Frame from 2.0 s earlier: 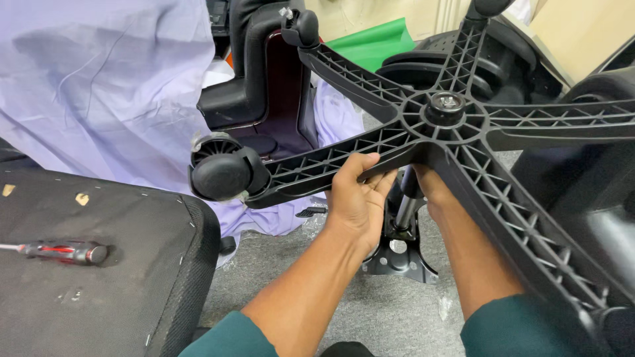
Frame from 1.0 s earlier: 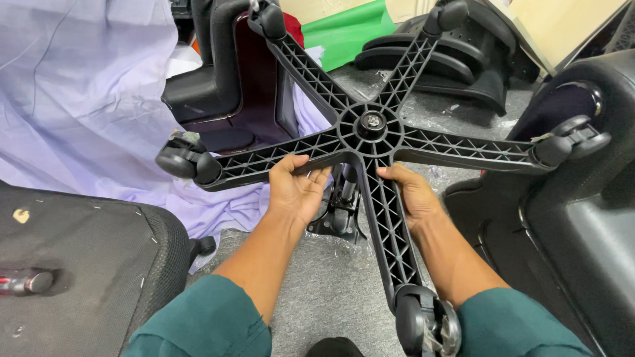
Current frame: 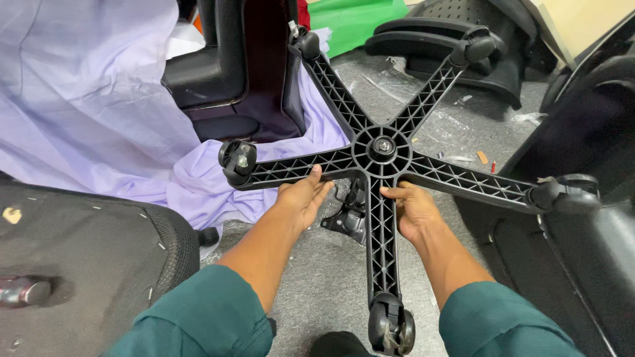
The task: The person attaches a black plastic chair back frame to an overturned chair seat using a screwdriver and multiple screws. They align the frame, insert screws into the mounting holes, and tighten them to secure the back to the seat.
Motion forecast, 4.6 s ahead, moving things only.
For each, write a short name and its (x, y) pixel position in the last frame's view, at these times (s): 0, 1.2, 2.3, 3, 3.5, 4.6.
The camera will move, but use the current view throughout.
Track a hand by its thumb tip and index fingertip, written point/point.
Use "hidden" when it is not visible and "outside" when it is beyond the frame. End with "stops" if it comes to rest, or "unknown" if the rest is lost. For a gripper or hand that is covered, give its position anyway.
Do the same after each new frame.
black five-star chair base with casters: (382, 152) (317, 207) stops
black chair seat: (74, 273) (74, 273) (74, 273) outside outside outside
left hand: (318, 167)/(319, 176) (90, 226)/(110, 205) outside outside outside outside
right hand: (382, 190)/(387, 180) (198, 222)/(190, 209) (66, 314)/(36, 244) (14, 288)/outside (9, 288)/outside (21, 280)/outside

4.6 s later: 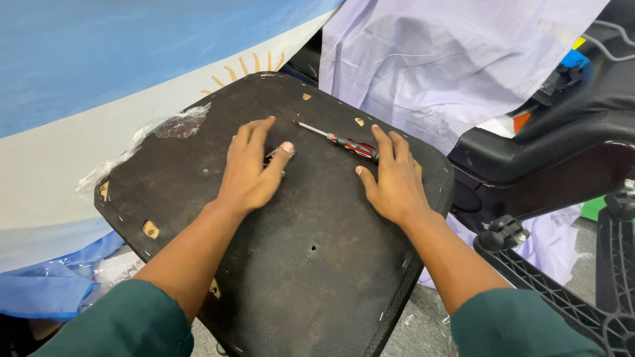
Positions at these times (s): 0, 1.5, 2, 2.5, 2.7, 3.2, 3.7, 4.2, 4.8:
black chair seat: (288, 213) (277, 200) (261, 198) (263, 199) (272, 202) stops
bunch of brass screws: (276, 159) (247, 164) (247, 164) (247, 164) (247, 164) (247, 164) (258, 166) (267, 163) (265, 145)
left hand: (284, 150)/(267, 120) (198, 179)/(171, 164) (149, 191)/(103, 218) (147, 197)/(104, 228) (159, 198)/(115, 225) (165, 195)/(96, 178) (278, 211)/(236, 148) (294, 180)/(261, 131) (328, 175)/(315, 129)
right hand: (360, 171)/(377, 128) (362, 177)/(405, 151) (371, 167)/(398, 170) (371, 165)/(393, 165) (375, 166)/(402, 166) (368, 169)/(410, 143) (310, 198)/(331, 158) (305, 204)/(323, 164) (342, 193)/(357, 158)

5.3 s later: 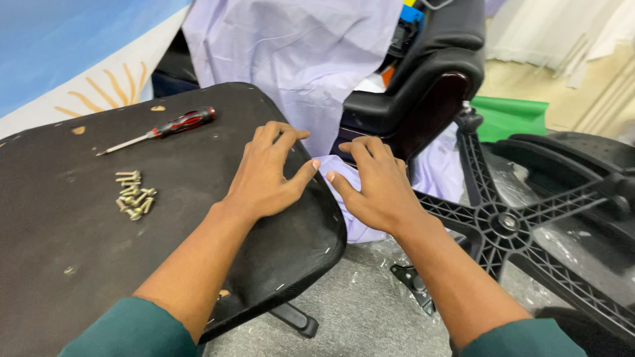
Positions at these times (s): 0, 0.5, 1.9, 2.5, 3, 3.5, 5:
left hand: (314, 166)/(306, 135) (453, 179)/(451, 152) outside outside outside outside (616, 171)/(572, 119)
right hand: (332, 180)/(344, 148) (483, 194)/(509, 167) outside outside outside outside (577, 272)/(632, 271)

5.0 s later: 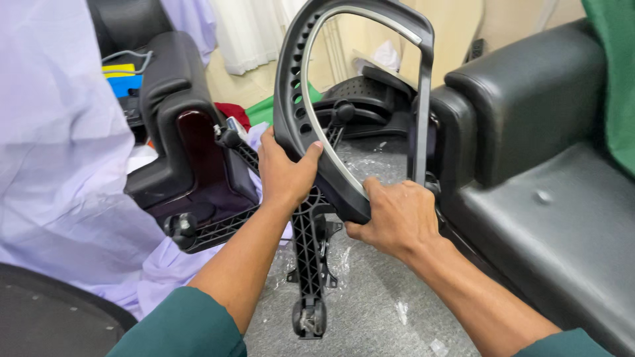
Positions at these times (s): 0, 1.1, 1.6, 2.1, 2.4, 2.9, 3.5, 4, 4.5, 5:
black chair seat: (50, 317) (50, 317) (50, 317) (50, 317) (50, 317) (50, 317) (50, 317) (50, 317) outside outside
black plastic loop frame: (352, 109) (17, 241) outside outside outside outside outside outside hidden hidden
left hand: (319, 146)/(274, 127) outside outside outside outside outside outside outside outside outside
right hand: (351, 230)/(376, 201) (184, 288)/(157, 247) (88, 276)/(86, 241) outside outside outside outside outside outside outside

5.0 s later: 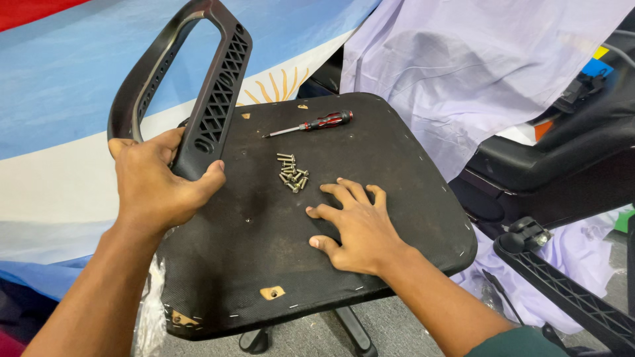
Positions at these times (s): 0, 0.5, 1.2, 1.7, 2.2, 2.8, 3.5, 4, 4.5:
black chair seat: (308, 210) (298, 215) (293, 213) (283, 218) (283, 223) (292, 227) (295, 226) (298, 227) (300, 217)
black plastic loop frame: (184, 91) (158, 102) (124, 112) (141, 131) (126, 180) (148, 250) (161, 247) (162, 248) (175, 261)
left hand: (218, 170)/(200, 143) (191, 176)/(170, 149) (170, 184)/(143, 161) (161, 197)/(140, 176) (118, 234)/(106, 216) (126, 320)/(123, 287) (153, 299)/(125, 291) (164, 245)/(162, 250) (180, 253)/(192, 257)
right hand: (317, 247)/(311, 215) (349, 229)/(345, 188) (373, 183)/(379, 160) (301, 217)/(342, 179) (308, 220)/(341, 176) (307, 224)/(338, 181) (307, 225)/(339, 182) (307, 227)/(339, 184) (318, 215)/(339, 168)

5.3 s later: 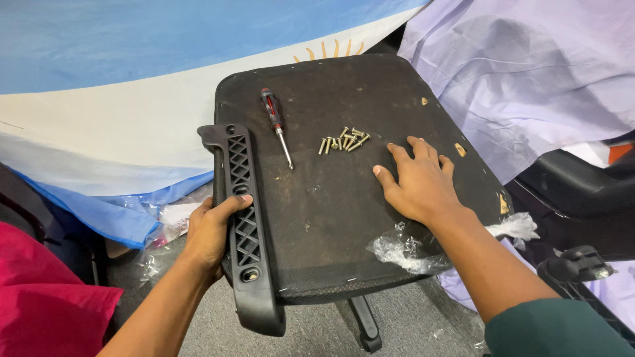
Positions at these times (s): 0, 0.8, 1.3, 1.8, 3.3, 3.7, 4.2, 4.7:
black chair seat: (352, 177) (353, 149) (353, 153) (352, 153) (348, 156) stops
black plastic loop frame: (242, 208) (261, 185) (264, 181) (262, 184) (261, 198) (261, 200) (263, 193) (260, 193)
single brass screw: hidden hidden hidden hidden hidden hidden (333, 156) (299, 172)
left hand: (244, 199)/(242, 198) (265, 176)/(262, 176) (266, 169)/(262, 178) (269, 179)/(254, 181) (269, 191)/(259, 190) (269, 191)/(255, 191) (270, 188)/(228, 166) (266, 184)/(238, 154)
right hand: (376, 174)/(392, 147) (363, 181)/(386, 148) (363, 185)/(380, 152) (362, 191)/(380, 155) (342, 170)/(345, 139) (339, 165)/(338, 137) (333, 162)/(332, 155) (301, 174)/(300, 171)

